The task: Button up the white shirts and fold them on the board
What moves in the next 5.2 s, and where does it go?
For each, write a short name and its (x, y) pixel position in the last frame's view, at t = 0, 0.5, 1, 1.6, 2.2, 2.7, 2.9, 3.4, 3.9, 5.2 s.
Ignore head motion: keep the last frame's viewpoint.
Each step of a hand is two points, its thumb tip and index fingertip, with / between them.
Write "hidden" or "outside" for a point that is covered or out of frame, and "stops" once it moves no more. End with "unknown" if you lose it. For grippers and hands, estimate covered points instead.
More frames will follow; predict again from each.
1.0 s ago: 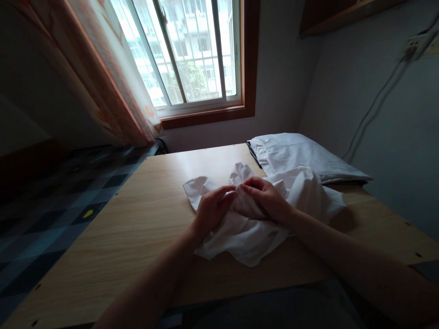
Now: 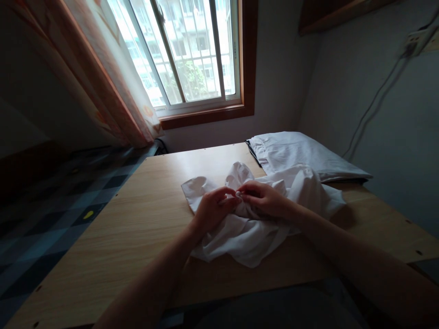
white shirt: (252, 218) (251, 218) (251, 218) (252, 219) (252, 221) (251, 222) (248, 215) (241, 201) (242, 204) hidden
left hand: (238, 201)/(237, 199) (236, 200)/(238, 197) (234, 199)/(238, 194) (237, 199)/(237, 196) (240, 205)/(239, 206) (234, 194)/(237, 192) (220, 187)/(219, 187) (186, 169)/(187, 174) (224, 197)/(215, 186) unknown
right hand: (241, 198)/(236, 196) (241, 200)/(233, 192) (242, 191)/(242, 195) (243, 201)/(235, 194) (242, 203)/(243, 205) (243, 193)/(243, 197) (245, 188)/(249, 191) (261, 170)/(264, 170) (247, 188)/(254, 190) unknown

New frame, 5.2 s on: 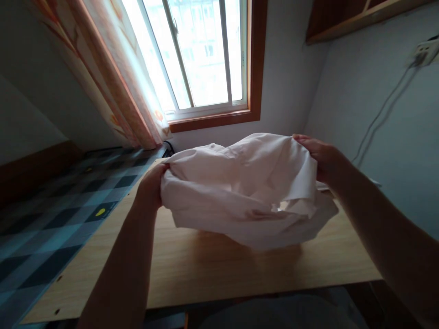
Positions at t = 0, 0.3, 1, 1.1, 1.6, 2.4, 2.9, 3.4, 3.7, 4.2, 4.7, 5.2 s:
white shirt: hidden (226, 216) (233, 230) (234, 231) (236, 234) (235, 238) (234, 237) (234, 236) (234, 236) (234, 237) (235, 240) (234, 241)

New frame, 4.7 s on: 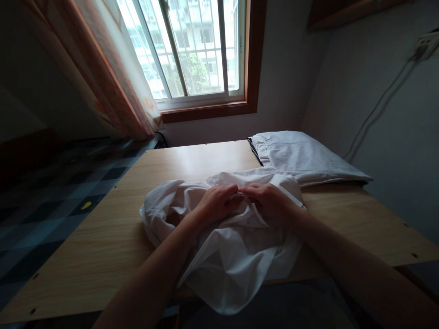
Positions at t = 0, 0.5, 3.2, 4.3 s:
white shirt: (226, 235) (226, 235) (215, 240) (208, 221)
left hand: (240, 199)/(236, 200) (237, 198)/(239, 198) (139, 179)/(137, 179) (148, 160)/(137, 159)
right hand: (251, 198)/(237, 197) (250, 197)/(237, 192) (288, 186)/(281, 182) (261, 166)/(256, 160)

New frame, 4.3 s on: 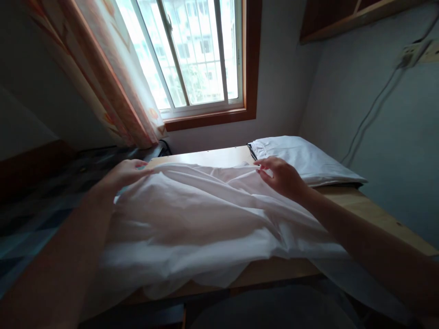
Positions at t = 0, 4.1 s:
white shirt: (213, 224) (151, 179)
left hand: (157, 168)/(146, 168) (172, 182)/(159, 181)
right hand: (260, 171)/(255, 166) (288, 173)/(288, 167)

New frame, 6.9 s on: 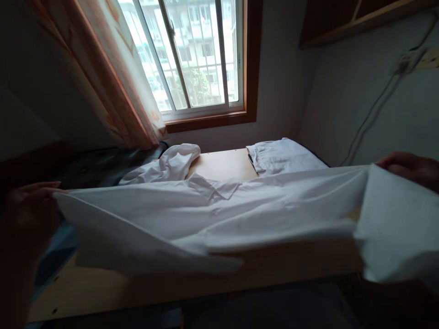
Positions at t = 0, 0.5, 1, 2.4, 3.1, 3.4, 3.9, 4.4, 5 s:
white shirt: (230, 215) (246, 232) (246, 239) (249, 241) (248, 242) (249, 242) (248, 242) (249, 241) (247, 238)
right hand: (381, 162)/(377, 167) (310, 170)/(303, 170) (237, 206)/(232, 203) (248, 189)/(246, 193) (247, 191)/(249, 197) (248, 191)/(248, 196) (245, 194)/(246, 199) (247, 190)/(251, 198) (266, 172)/(266, 177)

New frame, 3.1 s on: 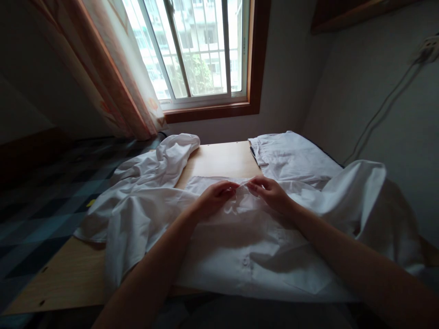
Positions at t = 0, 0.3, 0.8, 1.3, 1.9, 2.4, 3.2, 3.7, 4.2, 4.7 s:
white shirt: (247, 238) (247, 239) (246, 238) (247, 237) (246, 233) (245, 230) (246, 231) (247, 231) (246, 230) (247, 225)
left hand: (236, 192)/(239, 190) (237, 193)/(241, 190) (237, 191)/(239, 191) (231, 184)/(231, 187) (222, 183)/(227, 181) (241, 197)/(247, 195) (244, 199)/(240, 201) (243, 200)/(241, 202) (241, 199)/(244, 198) (235, 189)/(240, 184)
right hand: (247, 184)/(249, 191) (248, 185)/(248, 190) (245, 187)/(246, 193) (248, 184)/(251, 192) (269, 165)/(268, 171) (271, 164)/(269, 169) (269, 167)/(268, 170) (269, 167)/(267, 170) unknown

